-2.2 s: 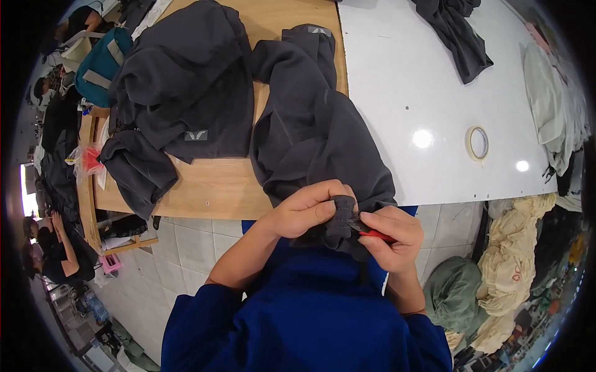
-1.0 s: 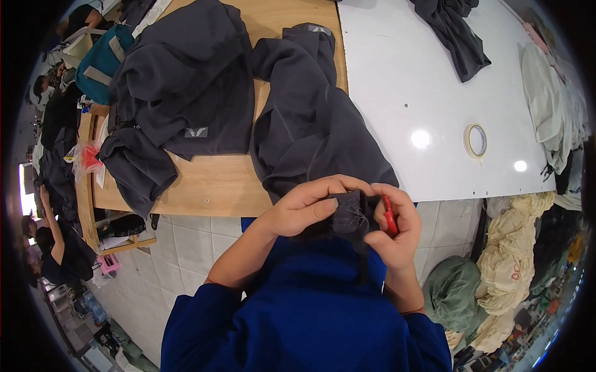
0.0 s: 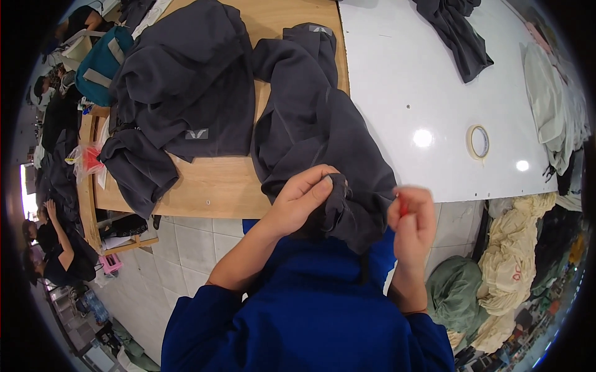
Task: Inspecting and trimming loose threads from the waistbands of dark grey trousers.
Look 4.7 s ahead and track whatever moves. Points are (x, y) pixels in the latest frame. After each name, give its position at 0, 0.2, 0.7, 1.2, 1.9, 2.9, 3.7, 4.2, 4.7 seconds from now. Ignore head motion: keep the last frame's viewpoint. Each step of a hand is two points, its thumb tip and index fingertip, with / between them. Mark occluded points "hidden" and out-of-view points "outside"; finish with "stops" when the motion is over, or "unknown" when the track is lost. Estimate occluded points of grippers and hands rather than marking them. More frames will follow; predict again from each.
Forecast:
red thread snips: (402, 206) (384, 217) (361, 271) (383, 242) (377, 238) (374, 240) (372, 241) (372, 242) (400, 229)
left hand: (334, 186)/(345, 189) (329, 183)/(345, 187) (348, 215)/(350, 211) (345, 209)/(350, 208) (348, 217)/(352, 214) (348, 219)/(350, 215) (355, 218)/(347, 213) (348, 216)/(345, 213) (347, 215)/(348, 215)
right hand: (395, 214)/(397, 189) (368, 227)/(377, 198) (347, 245)/(353, 234) (359, 251)/(382, 223) (359, 243)/(372, 222) (360, 246)/(369, 224) (358, 248)/(368, 224) (357, 250)/(369, 226) (366, 244)/(390, 212)

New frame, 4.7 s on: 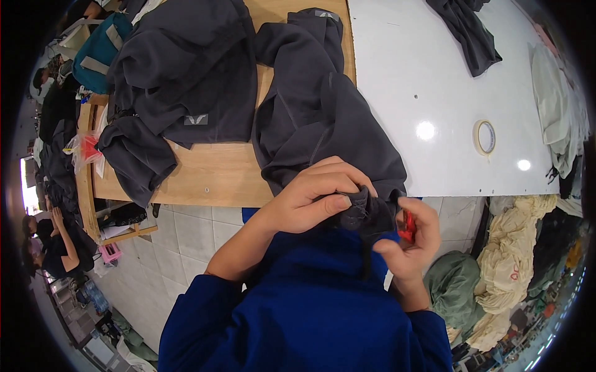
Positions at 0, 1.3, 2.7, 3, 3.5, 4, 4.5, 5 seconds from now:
dark grey trousers: (326, 131) (324, 126) (326, 129) (326, 130) (326, 125) (319, 111) (320, 123) (324, 125)
red thread snips: (406, 223) (414, 165) (372, 213) (369, 212) (405, 214) (395, 191) (429, 175) (400, 239)
left hand: (352, 207)/(352, 206) (337, 202)/(350, 201) (330, 187)/(332, 193) (332, 187)/(334, 194) (348, 182)/(352, 185) (334, 173)/(349, 158) (304, 159)/(312, 178) (361, 191)/(358, 200)
right hand: (370, 238)/(396, 204) (400, 169)/(388, 156) (367, 226)/(376, 198) (365, 225)/(372, 198) (355, 230)/(395, 204) (355, 184)/(390, 183) (410, 187)/(413, 176) (360, 221)/(373, 197)

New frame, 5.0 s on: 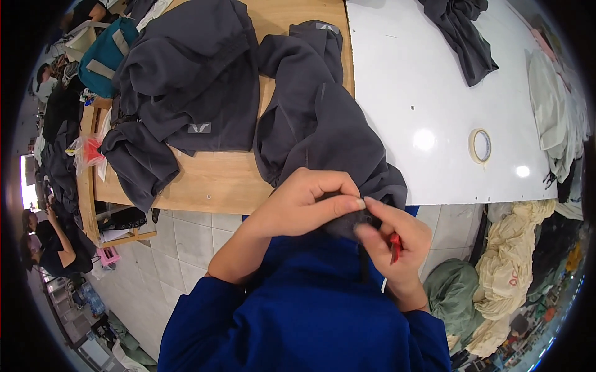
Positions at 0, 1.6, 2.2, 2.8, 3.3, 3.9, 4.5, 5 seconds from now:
red thread snips: (395, 245) (389, 228) (393, 228) (387, 277) (384, 228) (382, 235) stops
left hand: (358, 199)/(356, 208) (350, 210)/(371, 159) (349, 211)/(368, 159) (339, 204)/(338, 130) (341, 216)/(332, 127) (343, 225)/(347, 136) (340, 229)/(354, 151) (341, 228)/(351, 145)
right hand: (357, 228)/(369, 205) (381, 237)/(388, 213) (372, 241)/(391, 207) (355, 297)/(362, 261) (374, 237)/(382, 207) (366, 245)/(378, 219) (376, 244)/(389, 217) (375, 243)/(386, 214)

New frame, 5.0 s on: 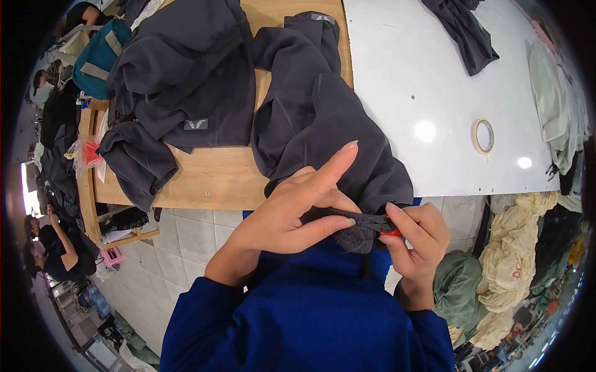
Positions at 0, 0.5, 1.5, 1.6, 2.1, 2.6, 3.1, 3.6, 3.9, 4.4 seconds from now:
red thread snips: (388, 228) (384, 228) (383, 229) (382, 229) (391, 227) (353, 302) (388, 234) (383, 254) (411, 227) (422, 247)
right hand: (377, 237)/(388, 208) (374, 240)/(383, 213) (373, 240)/(383, 213) (372, 239)/(381, 214) (368, 243)/(385, 206) (334, 281)/(337, 269) (359, 213)/(374, 208) (361, 236)/(374, 220) (377, 237)/(392, 199) (392, 229)/(395, 214)

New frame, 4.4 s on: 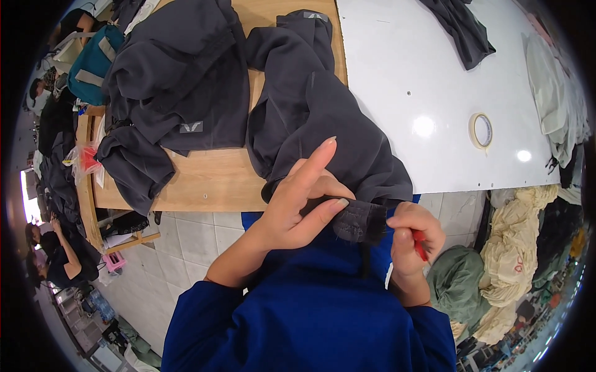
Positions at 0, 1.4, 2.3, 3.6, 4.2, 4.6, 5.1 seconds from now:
red thread snips: (420, 246) (376, 245) (366, 270) (378, 225) (391, 225) (380, 243) (393, 228)
left hand: (340, 205)/(335, 136) (347, 208)/(341, 139) (342, 202)/(339, 131) (346, 202)/(348, 129) (346, 201)/(347, 129) (345, 200)/(341, 127) (347, 203)/(341, 129)
right hand: (390, 228)/(393, 213) (351, 238)/(372, 211) (348, 244)/(345, 233) (367, 234)/(378, 211) (367, 244)/(388, 204) (355, 276)/(365, 220) (364, 235)/(375, 203)

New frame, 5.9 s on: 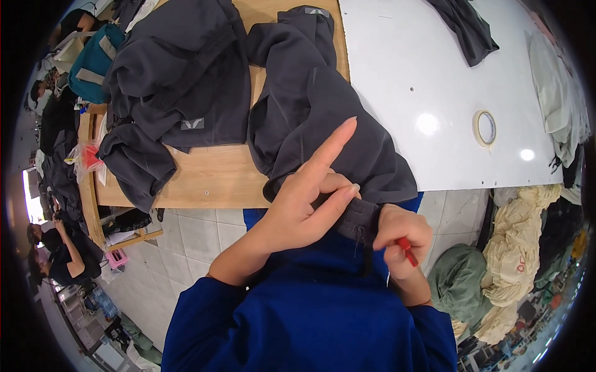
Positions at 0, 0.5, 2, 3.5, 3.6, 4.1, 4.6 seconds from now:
red thread snips: (407, 251) (399, 236) (378, 250) (410, 238) (398, 239) (384, 224) (377, 225)
right hand: (361, 251)/(365, 234) (358, 228)/(365, 213) (348, 252)/(356, 231) (359, 251)/(380, 240) (359, 243)/(378, 231) (369, 234)/(384, 200) (365, 234)/(377, 210)

